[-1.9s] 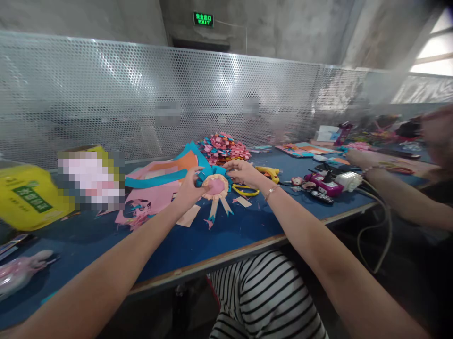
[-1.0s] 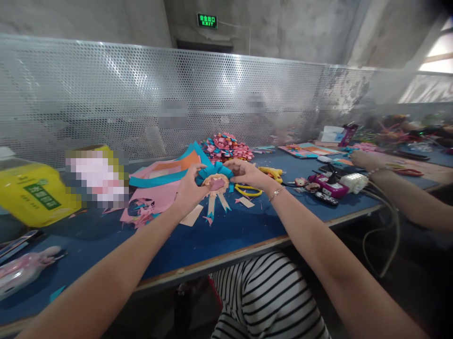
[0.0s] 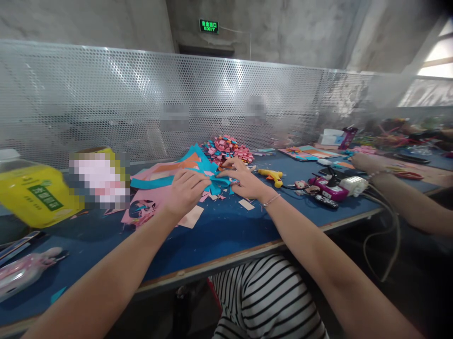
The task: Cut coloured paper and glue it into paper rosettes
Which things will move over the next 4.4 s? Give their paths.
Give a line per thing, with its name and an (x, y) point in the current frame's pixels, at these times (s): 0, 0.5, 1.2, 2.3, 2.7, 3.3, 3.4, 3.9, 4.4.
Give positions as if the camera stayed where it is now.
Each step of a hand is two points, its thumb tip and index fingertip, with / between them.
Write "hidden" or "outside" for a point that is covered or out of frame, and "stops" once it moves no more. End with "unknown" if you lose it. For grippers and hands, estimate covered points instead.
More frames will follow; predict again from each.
left hand: (205, 183)/(210, 187) (201, 183)/(209, 185) (207, 177)/(201, 169) (209, 177)/(202, 177) (211, 178)/(203, 180) (209, 180)/(206, 181) (208, 182)/(209, 180) (207, 180)/(204, 183) (212, 179)/(202, 180)
right hand: (232, 184)/(216, 179) (230, 186)/(218, 179) (226, 169)/(224, 168) (226, 178)/(222, 161) (231, 168)/(224, 168) (230, 170)/(224, 169) (230, 170)/(224, 170) (230, 173)/(225, 172) (229, 168)/(226, 169)

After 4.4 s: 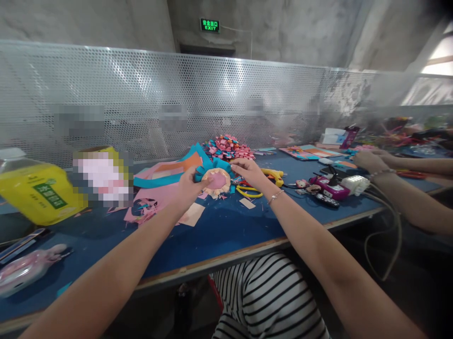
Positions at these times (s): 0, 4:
paper rosette with ribbon tails: (216, 180) (220, 195)
yellow-handled scissors: (246, 191) (238, 183)
blue paper strip: (159, 181) (200, 173)
left hand: (213, 177)/(204, 179) (191, 172)/(191, 175)
right hand: (230, 167)/(227, 168) (227, 183)/(231, 175)

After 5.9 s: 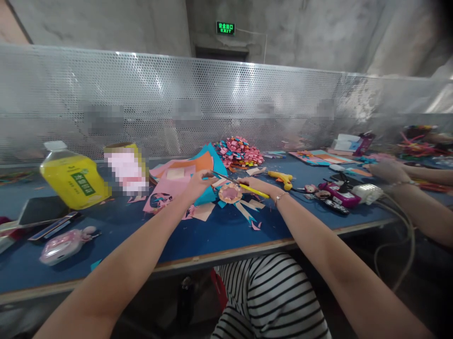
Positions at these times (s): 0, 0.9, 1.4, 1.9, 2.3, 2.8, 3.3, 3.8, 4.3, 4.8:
yellow-handled scissors: (245, 186) (249, 180) (252, 179) (244, 186) (256, 174) (255, 173) (252, 173) (252, 174) (258, 170) (263, 164)
blue paper strip: (206, 192) (205, 192) (205, 190) (204, 190) (203, 188) (203, 187) (200, 168) (214, 174) (224, 188) (239, 187)
left hand: (220, 180)/(217, 178) (213, 177)/(212, 178) (208, 181)/(216, 179) (205, 184)/(211, 185) (205, 187)/(197, 185) (199, 182)/(199, 172) (194, 168)/(193, 164) (211, 172)/(206, 173) (224, 185)/(218, 183) (233, 202)/(224, 199)
right hand: (237, 191)/(232, 184) (238, 179)/(237, 180) (244, 178)/(244, 174) (245, 184)/(241, 179) (244, 172)/(247, 169) (248, 177)/(249, 169) (244, 176)/(246, 170) (241, 172)/(245, 168) (244, 168)/(249, 162) (249, 161)/(256, 154)

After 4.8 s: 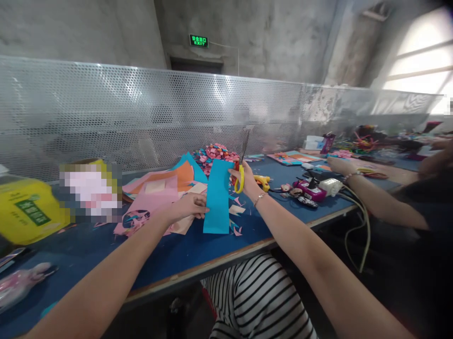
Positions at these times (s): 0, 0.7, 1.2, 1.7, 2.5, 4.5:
yellow-handled scissors: (241, 170) (234, 172) (222, 188) stops
blue paper strip: (218, 196) (187, 174) (164, 162) (154, 168) (149, 162) (160, 157)
left hand: (213, 212)/(204, 210) (195, 183)/(189, 191) (163, 168)/(164, 173) (167, 175)/(164, 180) (167, 173)/(163, 178) (186, 176)/(176, 182)
right hand: (227, 169)/(233, 162) (222, 173)/(228, 168) (215, 191)/(217, 178) (219, 191)/(216, 181) (217, 190)/(217, 180) (213, 191)/(213, 186)

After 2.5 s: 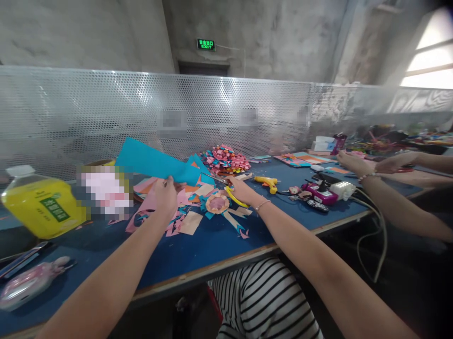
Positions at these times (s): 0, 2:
blue paper strip: (159, 163) (168, 158)
left hand: (175, 174)/(171, 179) (193, 177)/(183, 182)

